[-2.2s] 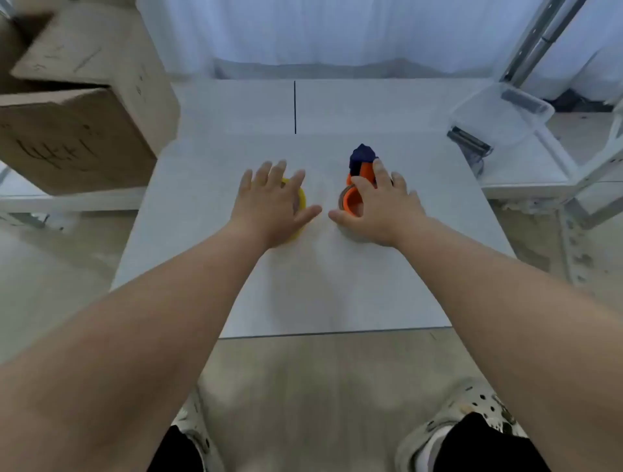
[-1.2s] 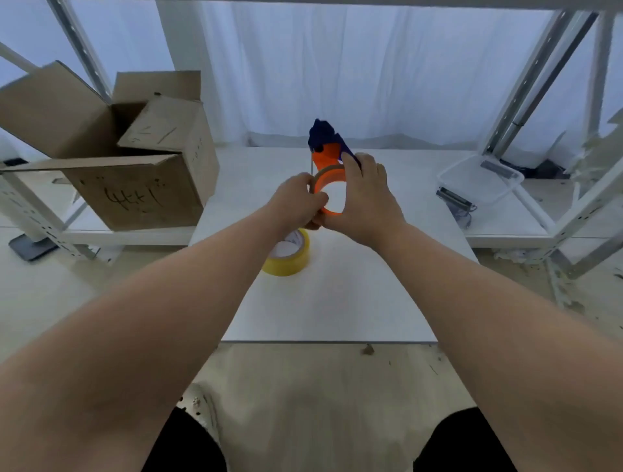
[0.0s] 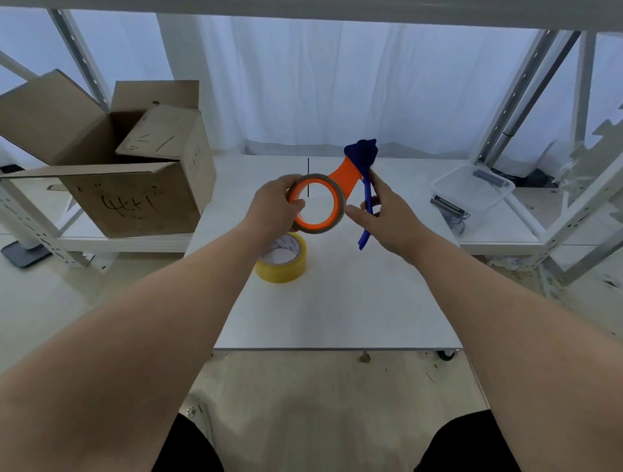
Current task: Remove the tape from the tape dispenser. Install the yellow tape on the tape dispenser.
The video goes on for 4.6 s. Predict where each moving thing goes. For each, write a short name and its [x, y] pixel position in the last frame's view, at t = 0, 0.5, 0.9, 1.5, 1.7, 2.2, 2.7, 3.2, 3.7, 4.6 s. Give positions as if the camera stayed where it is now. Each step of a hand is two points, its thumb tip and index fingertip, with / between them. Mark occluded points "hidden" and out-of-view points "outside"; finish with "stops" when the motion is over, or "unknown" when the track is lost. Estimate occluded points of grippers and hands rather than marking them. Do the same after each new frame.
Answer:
orange and blue tape dispenser: [348, 180] [357, 195] [363, 197] [352, 206] [353, 210] [356, 208] [362, 211] [376, 208] [375, 232] [350, 277]
thin brown tape roll: [316, 203] [324, 212] [333, 212] [324, 224] [324, 224] [335, 218] [319, 218] [316, 201] [332, 209] [314, 224]
left hand: [300, 197]/[302, 174] [308, 202]/[310, 177] [346, 203]/[324, 178] [349, 219]/[322, 191] [346, 224]/[321, 190] [348, 238]/[333, 187] [320, 246]/[311, 188] [323, 224]/[306, 178] [337, 231]/[320, 198] [292, 257]/[279, 235]
right hand: [344, 205]/[363, 165] [350, 183]/[372, 177] [354, 194]/[382, 180] [349, 189]/[368, 177] [350, 193]/[365, 179] [353, 192]/[369, 181] [360, 199]/[386, 185] [377, 193]/[411, 174] [383, 208]/[402, 195] [355, 245]/[349, 254]

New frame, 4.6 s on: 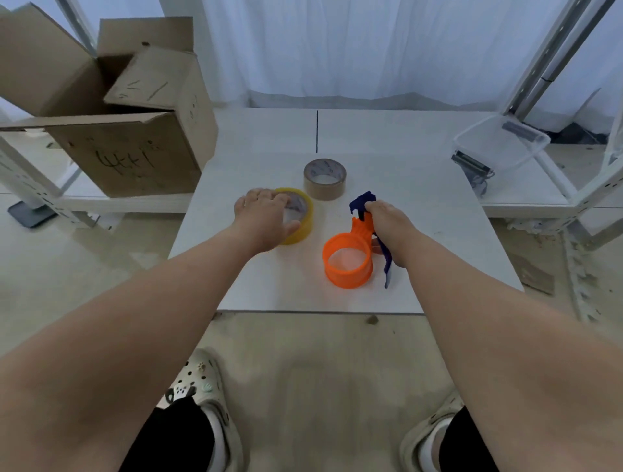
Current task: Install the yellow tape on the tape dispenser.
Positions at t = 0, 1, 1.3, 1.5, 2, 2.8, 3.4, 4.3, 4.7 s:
orange and blue tape dispenser: [360, 239] [360, 226] [362, 163] [365, 169] [384, 142] [363, 149] [372, 166] [356, 160] [356, 161]
yellow tape roll: [288, 215] [294, 211] [297, 140] [297, 138] [329, 152] [315, 183] [322, 187] [312, 180] [318, 182]
left hand: [298, 218]/[285, 194] [277, 210]/[268, 197] [273, 157]/[274, 130] [273, 154]/[269, 135] [314, 159]/[313, 163] [298, 158]/[289, 158] [323, 158]/[293, 172] [302, 141]/[290, 169] [311, 166]/[296, 162]
right hand: [367, 204]/[360, 215] [386, 220]/[376, 221] [363, 132]/[377, 115] [367, 137]/[377, 147] [373, 121]/[396, 135] [348, 137]/[372, 135] [353, 140]/[363, 158] [346, 149]/[365, 145] [338, 190]/[347, 158]

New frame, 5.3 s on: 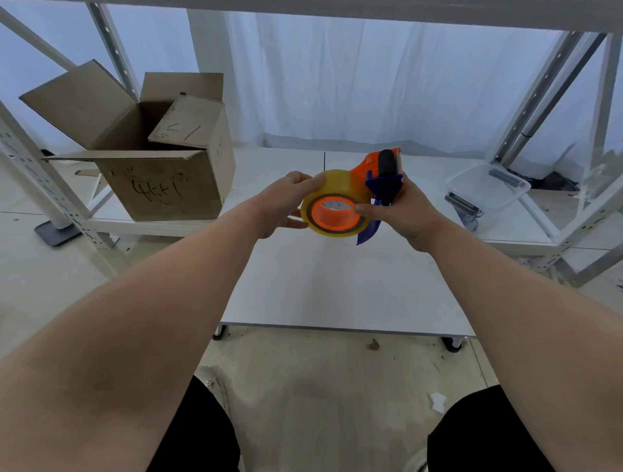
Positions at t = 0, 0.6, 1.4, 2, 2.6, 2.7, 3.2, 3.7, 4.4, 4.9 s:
orange and blue tape dispenser: [367, 187] [363, 183] [367, 183] [376, 179] [374, 170] [374, 170] [370, 174] [370, 173] [380, 170] [383, 162]
yellow tape roll: [336, 203] [328, 202] [328, 198] [339, 191] [334, 176] [335, 177] [334, 191] [337, 198] [342, 192] [338, 171]
left hand: [325, 174]/[319, 183] [331, 164]/[324, 178] [330, 160]/[320, 169] [328, 157]/[324, 169] [318, 142]/[315, 150] [318, 145]/[318, 154] [333, 159]/[321, 156] [329, 167]/[327, 178] [336, 153]/[335, 159] [313, 135]/[322, 133]
right hand: [351, 209]/[364, 176] [350, 201]/[351, 177] [354, 199]/[360, 186] [366, 191]/[368, 169] [363, 180]/[365, 164] [364, 180]/[365, 166] [353, 188]/[382, 152] [358, 191]/[380, 150] [368, 187]/[387, 148] [371, 165]/[382, 143]

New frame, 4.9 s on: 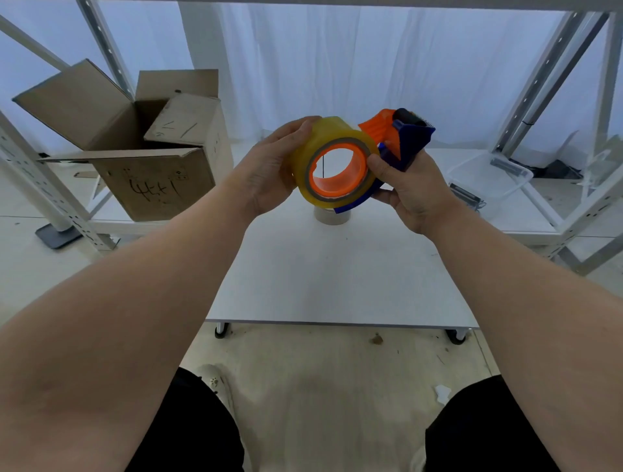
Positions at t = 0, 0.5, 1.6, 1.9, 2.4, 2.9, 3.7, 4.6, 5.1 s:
orange and blue tape dispenser: [381, 153] [370, 160] [368, 168] [359, 178] [362, 185] [363, 187] [362, 185] [366, 179] [370, 163]
yellow tape roll: [336, 164] [326, 172] [337, 188] [335, 203] [337, 211] [340, 214] [338, 211] [341, 204] [344, 182]
left hand: [309, 127]/[318, 125] [306, 130]/[308, 147] [327, 180]/[322, 149] [338, 200]/[332, 167] [344, 198]/[346, 171] [340, 210]/[340, 179] [339, 200]/[334, 173] [334, 187]/[336, 167] [330, 160]/[324, 143]
right hand: [368, 157]/[379, 134] [352, 174]/[363, 147] [358, 184]/[382, 148] [351, 197]/[368, 152] [355, 201]/[370, 165] [357, 200]/[372, 166] [357, 194]/[373, 160] [360, 187]/[380, 160] [352, 177]/[389, 146]

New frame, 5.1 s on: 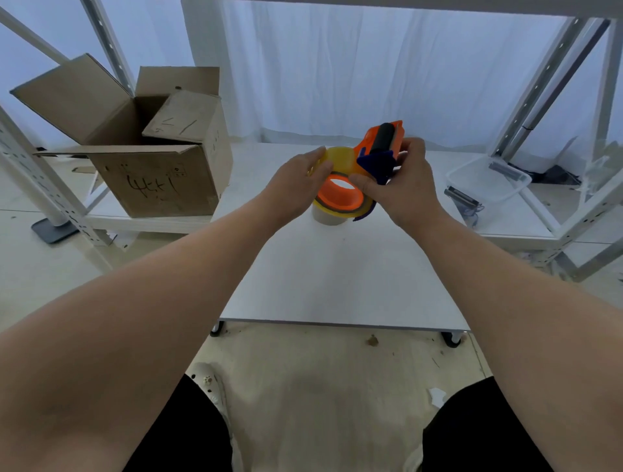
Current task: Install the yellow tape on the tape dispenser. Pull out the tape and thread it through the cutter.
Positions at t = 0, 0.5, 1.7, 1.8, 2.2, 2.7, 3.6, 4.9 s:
orange and blue tape dispenser: [368, 164] [366, 167] [365, 168] [366, 166] [369, 174] [382, 158] [333, 203] [333, 214]
yellow tape roll: [342, 182] [338, 181] [331, 184] [330, 184] [334, 194] [342, 168] [321, 187] [323, 195]
left hand: [328, 159]/[322, 142] [321, 153]/[319, 142] [301, 169]/[321, 164] [301, 167]/[320, 162] [333, 191]/[327, 169] [334, 154]/[329, 132] [329, 197]/[322, 157] [336, 203]/[332, 163]
right hand: [349, 176]/[388, 147] [348, 182]/[385, 145] [350, 184]/[374, 145] [351, 183]/[373, 145] [363, 180]/[374, 151] [387, 154]/[386, 145] [327, 185]/[342, 173] [357, 181]/[345, 184]

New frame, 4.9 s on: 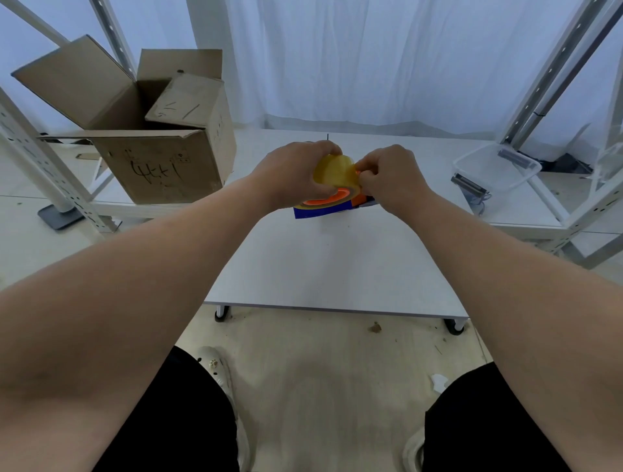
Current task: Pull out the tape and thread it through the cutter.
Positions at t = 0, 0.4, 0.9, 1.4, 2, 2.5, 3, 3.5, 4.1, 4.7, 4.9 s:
orange and blue tape dispenser: [339, 200] [336, 201] [333, 203] [327, 207] [333, 205] [333, 206] [345, 205] [346, 207] [348, 202] [352, 210] [351, 213]
yellow tape roll: [329, 180] [325, 180] [322, 185] [319, 188] [327, 183] [331, 181] [338, 180] [341, 182] [338, 180] [340, 189] [342, 192]
left hand: [342, 188]/[339, 147] [341, 189]/[338, 148] [340, 185]/[331, 148] [336, 189]/[328, 152] [347, 186]/[337, 149] [352, 188]/[344, 154] [352, 194]/[349, 153] [353, 198]/[351, 158] [352, 197]/[349, 153] [346, 204]/[352, 162] [346, 206]/[353, 165]
right hand: [364, 166]/[352, 169] [342, 181]/[344, 185] [341, 170]/[340, 171] [347, 175]/[350, 184] [340, 175]/[353, 174] [362, 173]/[356, 175] [359, 178]/[346, 165] [354, 177]/[349, 170] [357, 174]/[350, 165] [359, 180]/[348, 173] [359, 177]/[348, 181]

